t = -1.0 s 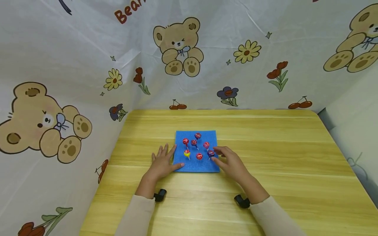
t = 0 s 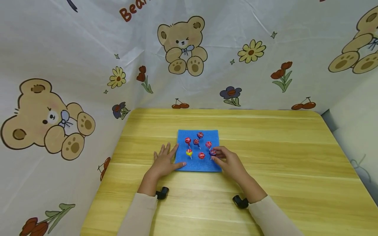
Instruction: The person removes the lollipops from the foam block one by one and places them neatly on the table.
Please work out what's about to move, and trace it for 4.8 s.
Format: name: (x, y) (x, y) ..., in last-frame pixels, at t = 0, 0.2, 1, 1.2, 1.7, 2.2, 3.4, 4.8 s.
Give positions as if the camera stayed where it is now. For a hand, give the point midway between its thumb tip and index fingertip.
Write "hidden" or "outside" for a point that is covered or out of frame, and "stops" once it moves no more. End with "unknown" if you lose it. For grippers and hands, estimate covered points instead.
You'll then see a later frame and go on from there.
purple lollipop: (213, 153) (213, 153) (212, 151) (213, 150) (216, 149) (222, 148) (224, 149) (223, 151)
right hand: (214, 155) (215, 155) (214, 153) (215, 152) (218, 151) (223, 149) (228, 150) (227, 153)

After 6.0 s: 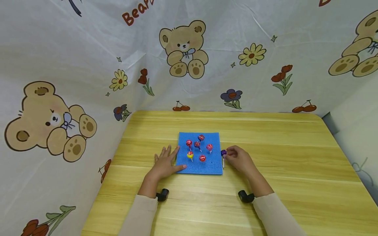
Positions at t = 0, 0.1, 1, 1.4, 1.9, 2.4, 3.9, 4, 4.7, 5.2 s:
right hand: (229, 153) (229, 153) (231, 147) (228, 147) (223, 148) (219, 149) (212, 149) (212, 149) (213, 149) (214, 147)

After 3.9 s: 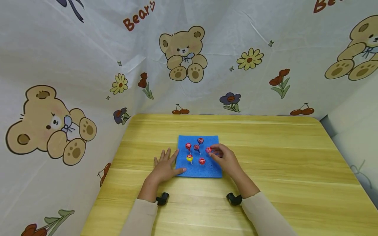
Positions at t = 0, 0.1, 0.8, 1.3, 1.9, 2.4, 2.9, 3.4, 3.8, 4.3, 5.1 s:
pink lollipop: (209, 150) (209, 150) (210, 150) (211, 148) (213, 146) (218, 148) (226, 147) (228, 147) (230, 149) (230, 153) (229, 155)
right hand: (212, 152) (212, 152) (213, 151) (214, 149) (216, 148) (221, 148) (228, 147) (231, 148) (232, 149) (233, 152) (233, 156)

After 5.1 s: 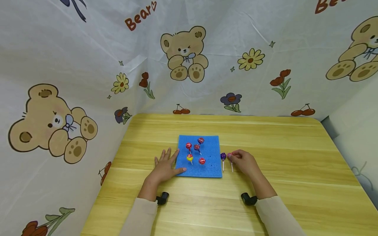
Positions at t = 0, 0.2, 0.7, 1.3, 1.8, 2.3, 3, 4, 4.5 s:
right hand: (233, 156) (233, 157) (233, 156) (234, 156) (237, 153) (236, 152) (224, 156) (209, 162) (206, 163)

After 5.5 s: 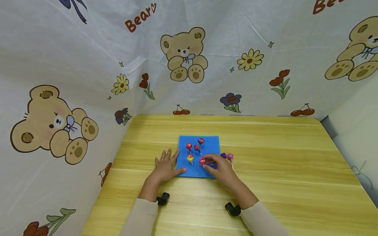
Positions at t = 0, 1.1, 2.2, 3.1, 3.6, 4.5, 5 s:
red-pink lollipop: (203, 161) (203, 159) (209, 157) (223, 155) (230, 153) (237, 153) (237, 154)
right hand: (205, 163) (206, 161) (212, 158) (225, 155) (233, 154) (241, 153) (242, 154)

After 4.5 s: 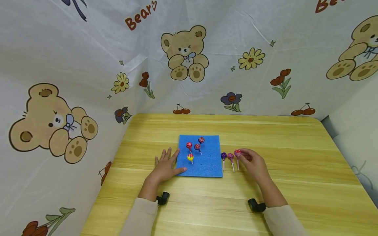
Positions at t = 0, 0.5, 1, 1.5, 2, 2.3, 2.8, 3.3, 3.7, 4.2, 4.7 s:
right hand: (241, 153) (242, 154) (241, 155) (241, 156) (240, 156) (241, 155) (245, 150) (244, 149) (238, 151) (226, 153) (215, 156)

